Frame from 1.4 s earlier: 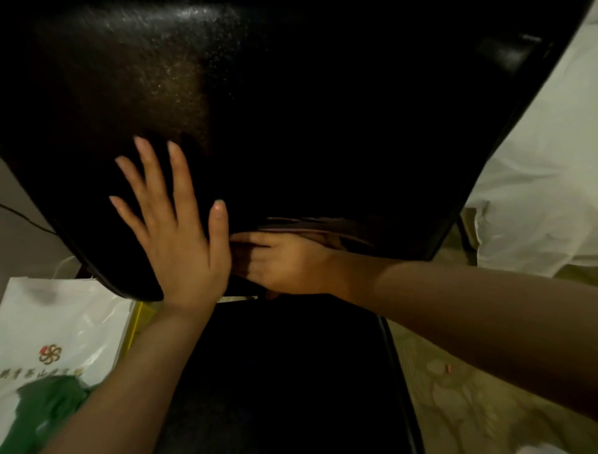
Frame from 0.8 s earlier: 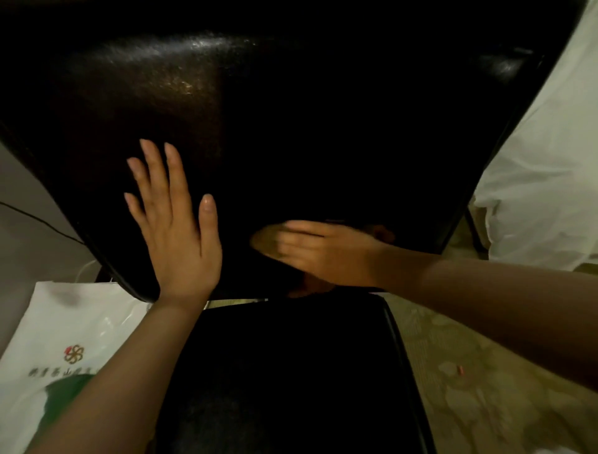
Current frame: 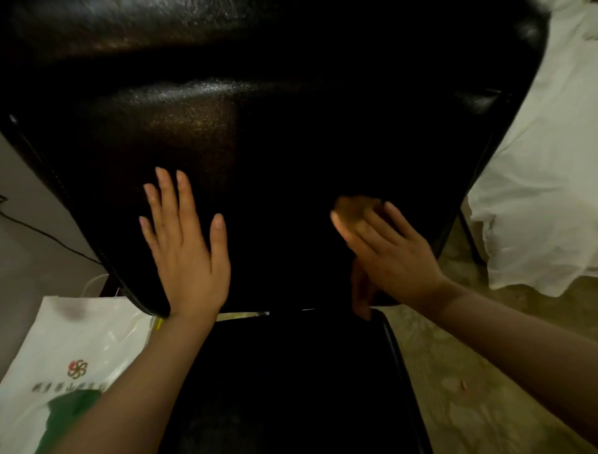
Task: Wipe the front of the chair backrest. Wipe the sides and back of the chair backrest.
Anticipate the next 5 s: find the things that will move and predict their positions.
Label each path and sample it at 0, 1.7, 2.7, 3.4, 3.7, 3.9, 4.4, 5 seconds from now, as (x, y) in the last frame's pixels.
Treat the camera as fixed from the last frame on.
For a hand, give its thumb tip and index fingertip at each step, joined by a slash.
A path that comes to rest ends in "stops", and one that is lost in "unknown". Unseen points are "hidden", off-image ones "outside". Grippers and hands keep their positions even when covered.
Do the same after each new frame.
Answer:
black leather swivel chair: (285, 206) (500, 172) (441, 192) (437, 189) (438, 185) (421, 183) (381, 172) (250, 159)
brown cleaning cloth: (360, 220) (537, 142) (411, 323) (407, 285) (441, 255) (450, 254) (476, 252) (388, 180)
left hand: (215, 210)/(174, 167) outside (483, 260)/(454, 251) (460, 239)/(428, 238) (473, 232)/(447, 223) (469, 229)/(437, 226) (470, 222)/(439, 224) outside
right hand: (362, 230)/(342, 200) (524, 57)/(536, 11) (429, 295)/(423, 288) (410, 275)/(414, 265) (436, 255)/(431, 242) unknown

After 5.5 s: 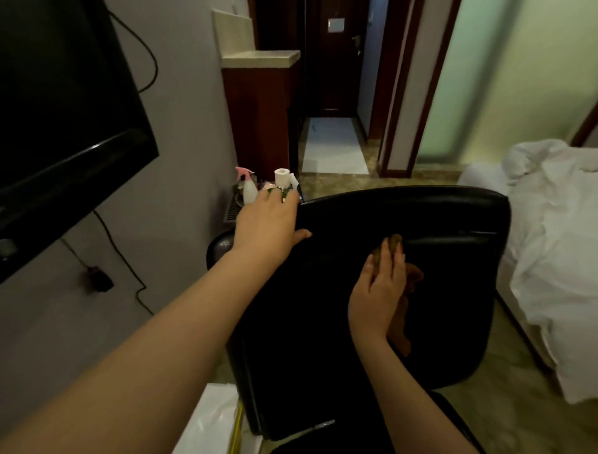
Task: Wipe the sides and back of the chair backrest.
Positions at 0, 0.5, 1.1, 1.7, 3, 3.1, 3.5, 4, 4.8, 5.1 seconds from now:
black leather swivel chair: (332, 337) (263, 433) outside hidden hidden hidden hidden hidden hidden hidden
brown cleaning cloth: (404, 295) (311, 298) outside hidden outside outside outside hidden outside hidden
left hand: (310, 228)/(293, 193) (207, 311)/(171, 269) outside unknown
right hand: (371, 257)/(386, 238) (284, 309)/(302, 274) outside unknown

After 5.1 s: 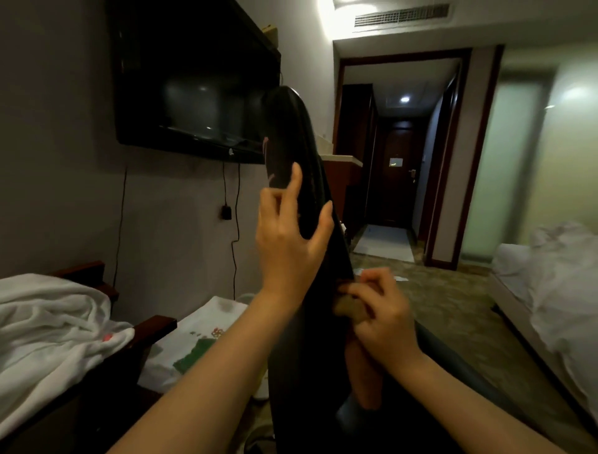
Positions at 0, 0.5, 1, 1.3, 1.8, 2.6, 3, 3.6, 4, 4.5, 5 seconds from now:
black leather swivel chair: (313, 309) (367, 275) (401, 265) (423, 256) (427, 269) (432, 294) stops
brown cleaning cloth: (357, 328) (486, 176) (575, 177) outside outside (472, 256) (361, 312) (389, 290) (321, 345) (299, 348) (351, 387)
left hand: (327, 205)/(296, 167) (418, 145)/(386, 81) (336, 113)/(323, 81) (318, 98)/(291, 71) (334, 97)/(301, 79) (364, 177)/(333, 122) (355, 183)/(330, 131) (326, 186)/(311, 143) (324, 196)/(315, 153) (319, 197)/(315, 155) (404, 143)/(358, 96)
right hand: (343, 297)/(342, 288) (513, 111)/(492, 109) (560, 190)/(587, 152) outside outside/(585, 165) (459, 244)/(468, 211) (378, 302)/(367, 300) (318, 277)/(317, 279) (277, 356)/(289, 362) (293, 362)/(297, 363) (339, 395)/(349, 401)

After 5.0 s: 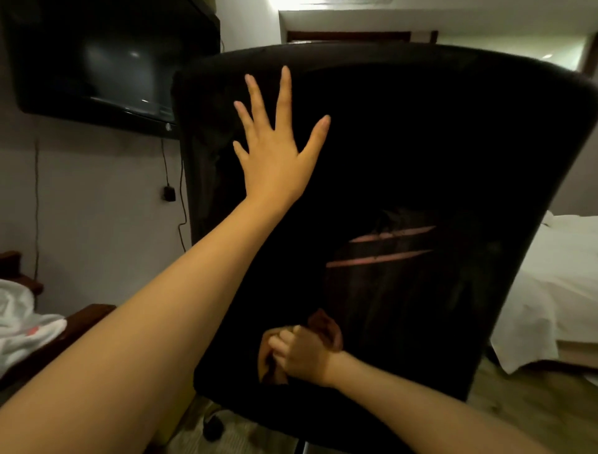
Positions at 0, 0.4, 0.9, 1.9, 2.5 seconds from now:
brown cleaning cloth: (294, 344) (315, 305) (362, 237) (465, 237) (447, 298)
left hand: (325, 114)/(282, 65) (345, 104)/(285, 63) (355, 111)/(292, 69) (521, 85)/(517, 15) (510, 38)/(488, 33)
right hand: (283, 352)/(293, 357) (326, 306)/(328, 309) (371, 241)/(368, 250) (459, 229)/(451, 235) (443, 291)/(437, 302)

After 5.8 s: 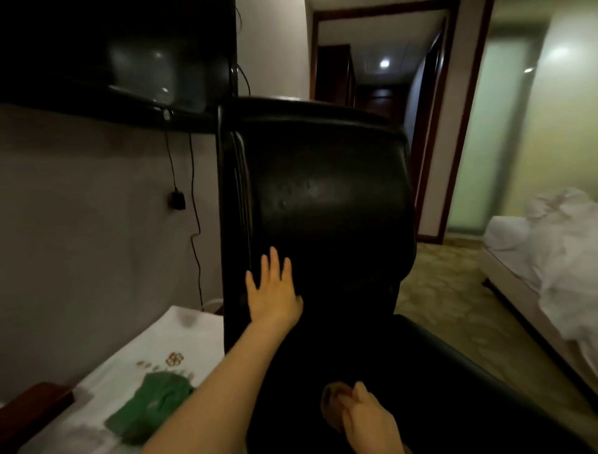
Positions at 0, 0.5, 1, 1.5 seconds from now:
black leather swivel chair: (322, 271) (364, 279) (376, 283) (376, 283)
brown cleaning cloth: (336, 403) (366, 385) (319, 387) (398, 403)
left hand: (300, 290)/(287, 251) (313, 401)/(303, 371) (313, 400)/(304, 369) outside/(325, 419)
right hand: (341, 398)/(336, 381) (380, 396)/(375, 388) (334, 396)/(332, 394) (401, 421)/(398, 416)

